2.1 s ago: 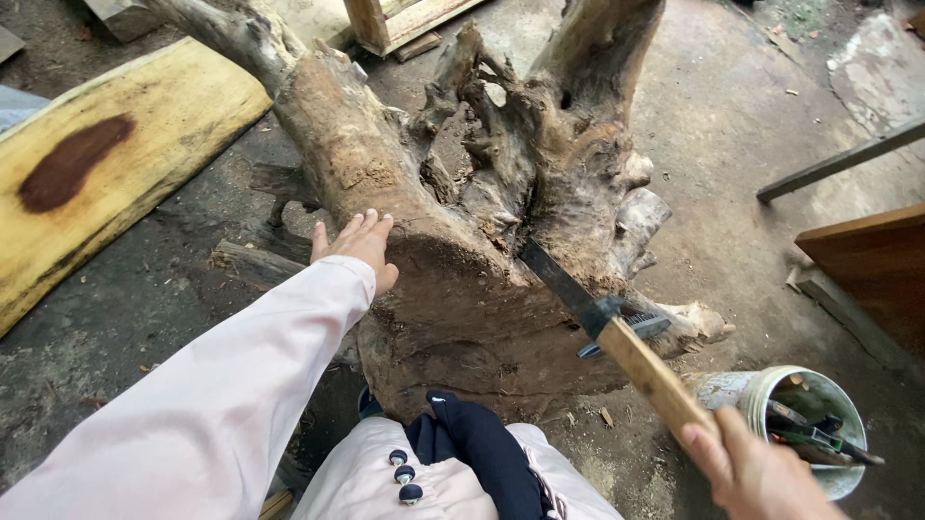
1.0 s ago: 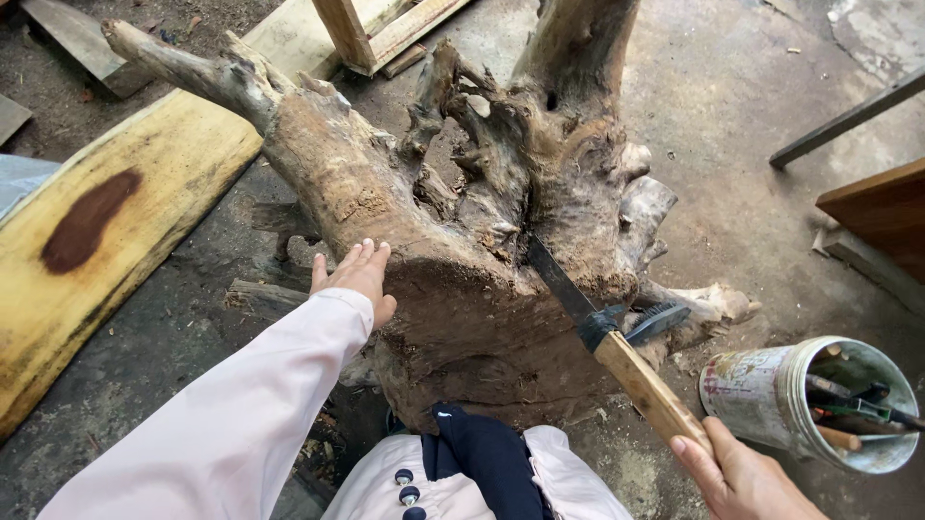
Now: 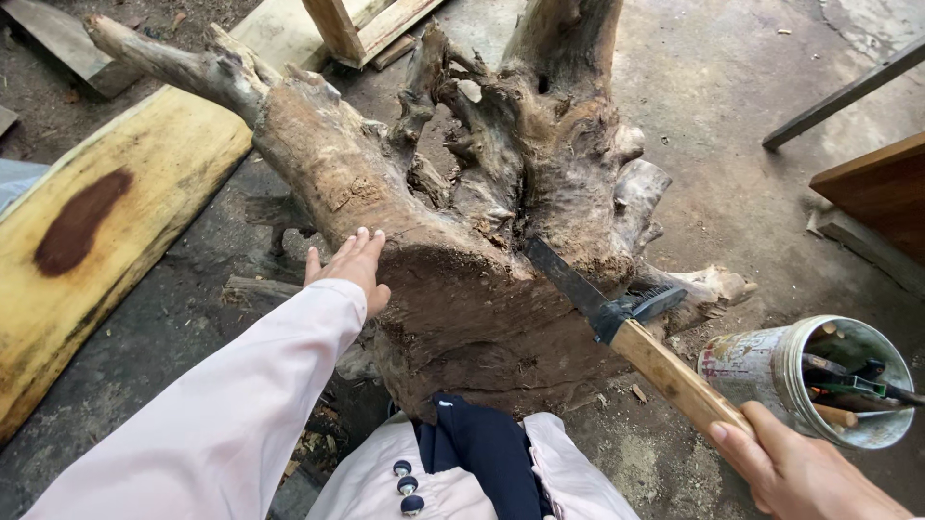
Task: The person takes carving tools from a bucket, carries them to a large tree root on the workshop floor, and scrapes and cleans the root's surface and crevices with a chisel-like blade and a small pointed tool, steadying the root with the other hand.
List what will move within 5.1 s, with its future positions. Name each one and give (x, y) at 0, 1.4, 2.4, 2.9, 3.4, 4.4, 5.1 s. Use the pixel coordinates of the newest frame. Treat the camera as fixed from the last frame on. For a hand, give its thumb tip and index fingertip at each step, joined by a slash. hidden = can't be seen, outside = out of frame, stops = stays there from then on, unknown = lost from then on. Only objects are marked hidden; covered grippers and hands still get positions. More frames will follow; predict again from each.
long flat blade with wooden handle: (642, 351) (631, 300) (644, 314) (622, 319) (635, 300) (614, 341) (630, 267)
right hand: (715, 426)/(736, 438) (685, 366)/(711, 360) (713, 388)/(738, 385) (657, 386)/(683, 387) (683, 335)/(691, 374) (656, 398)/(652, 419) (681, 326)/(667, 362)

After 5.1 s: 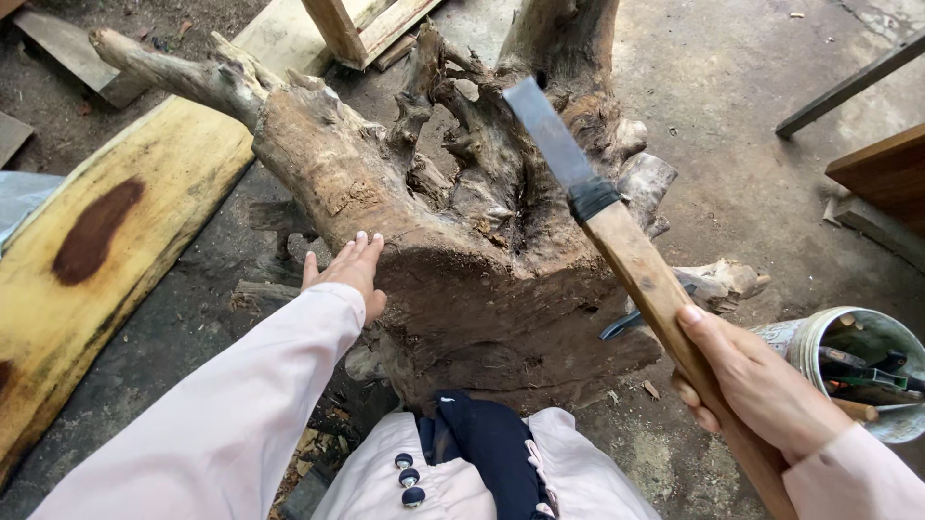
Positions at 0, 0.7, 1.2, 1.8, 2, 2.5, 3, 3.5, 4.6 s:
long flat blade with wooden handle: (636, 263) (622, 326) (633, 308) (661, 290) (651, 287) (610, 309) (625, 306) (622, 346) (598, 363)
right hand: (690, 323)/(677, 360) (666, 405)/(693, 401) (691, 377)/(714, 352) (709, 328)/(712, 343) (690, 319)/(695, 345) (638, 365)/(661, 368) (647, 361)/(667, 364) (651, 400)/(664, 405) (621, 429)/(627, 437)

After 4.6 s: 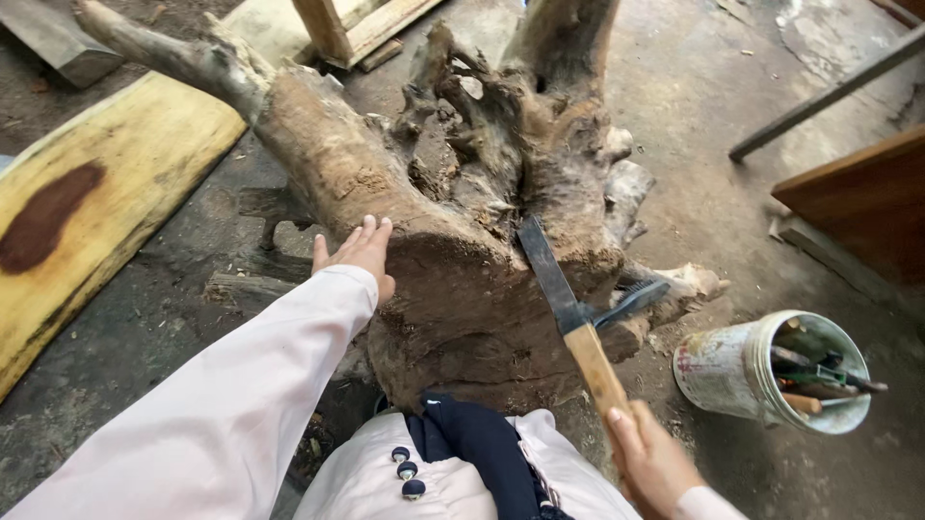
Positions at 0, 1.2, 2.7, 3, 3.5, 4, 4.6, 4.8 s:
long flat blade with wooden handle: (588, 355) (592, 364) (586, 374) (561, 371) (597, 390) (545, 405) (602, 372) (633, 365)
right hand: (611, 415)/(615, 424) (618, 424)/(611, 433) (608, 436)/(605, 436) (576, 428)/(568, 437) (642, 429)/(592, 455) (549, 455)/(538, 461) (594, 423)/(609, 412) (645, 407)/(616, 408)

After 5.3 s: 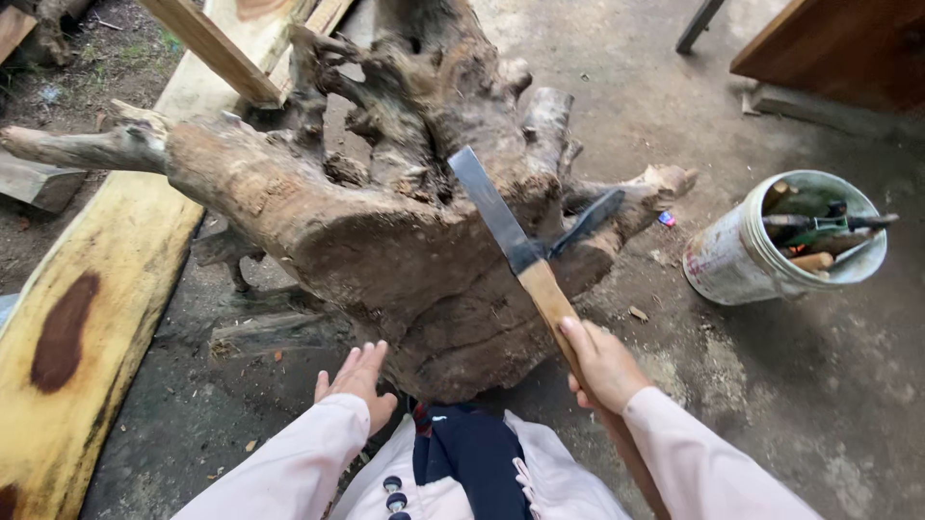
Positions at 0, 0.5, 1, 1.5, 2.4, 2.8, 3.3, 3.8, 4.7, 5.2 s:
long flat blade with wooden handle: (556, 315) (637, 394) outside outside outside outside outside hidden hidden hidden
left hand: (389, 399)/(379, 343) (572, 424)/(574, 461) outside outside outside outside outside outside/(607, 512) (750, 439)/(735, 423) (795, 466)/(778, 464)
right hand: (567, 318)/(555, 344) (631, 438)/(619, 441) outside outside outside outside outside outside (894, 504)/(877, 493) (893, 467)/(873, 453)

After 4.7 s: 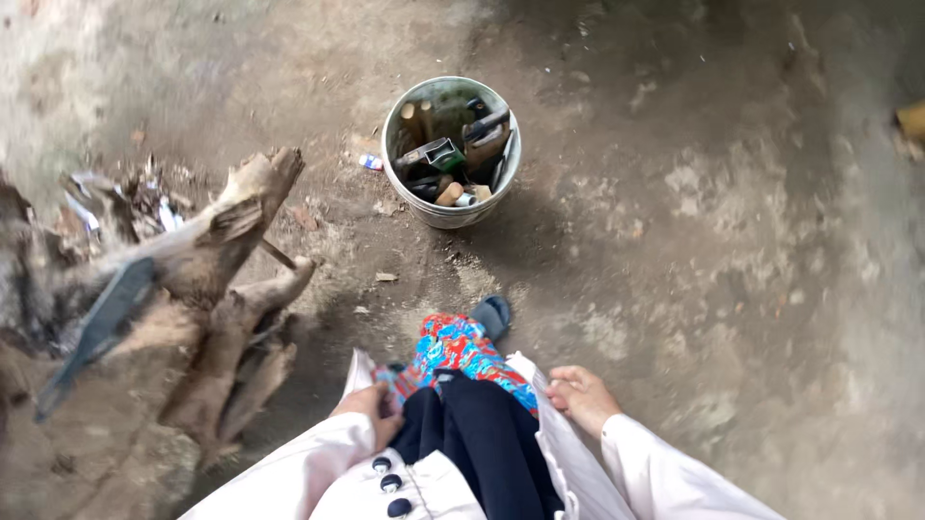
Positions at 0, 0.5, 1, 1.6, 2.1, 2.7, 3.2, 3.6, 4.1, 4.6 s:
dark round metal chisel: (486, 126) (486, 126) (486, 126) (491, 130) (497, 147) (483, 167) (483, 167) (483, 167) (483, 167) hidden
flat dark metal tool: (502, 168) (502, 168) (502, 168) (502, 168) (502, 168) (482, 181) (469, 191) (461, 196) (473, 188) hidden
left hand: (397, 417)/(391, 401) (461, 404)/(460, 401) (438, 384)/(440, 382) (435, 412)/(441, 402) (422, 427)/(426, 410) (418, 425)/(425, 413) (405, 425)/(416, 415) (396, 420)/(409, 408) (418, 371)/(416, 369) (679, 111)/(680, 127)
right hand: (553, 384)/(550, 373) (552, 348)/(541, 339) (507, 299)/(502, 294) (491, 140)/(494, 115) (496, 165)/(493, 142) (491, 189)/(489, 167) (476, 220)/(473, 198) (461, 238)/(462, 215) (477, 249)/(476, 239) (697, 213)/(681, 205)

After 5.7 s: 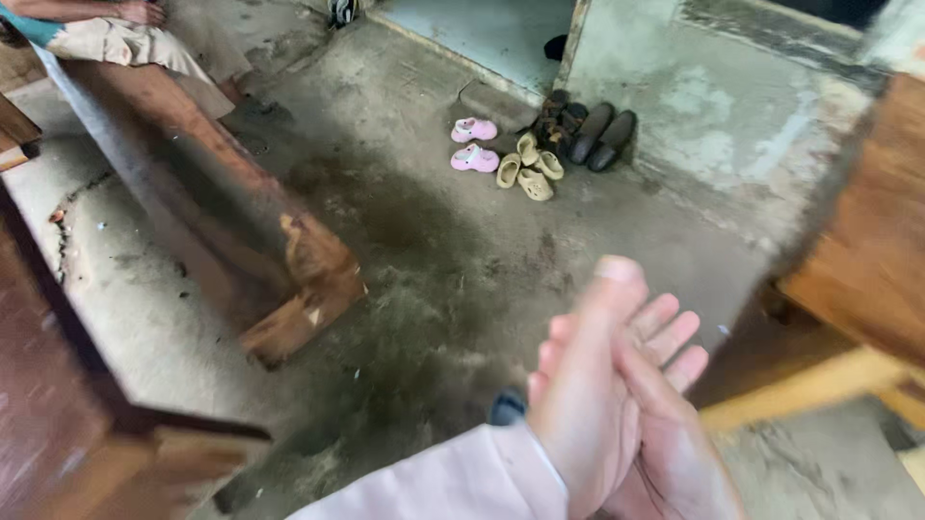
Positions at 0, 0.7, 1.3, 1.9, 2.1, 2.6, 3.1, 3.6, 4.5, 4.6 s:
left hand: (609, 281)/(641, 295) outside outside outside outside outside outside outside outside outside
right hand: (626, 342)/(564, 334) outside outside outside outside outside outside outside outside outside

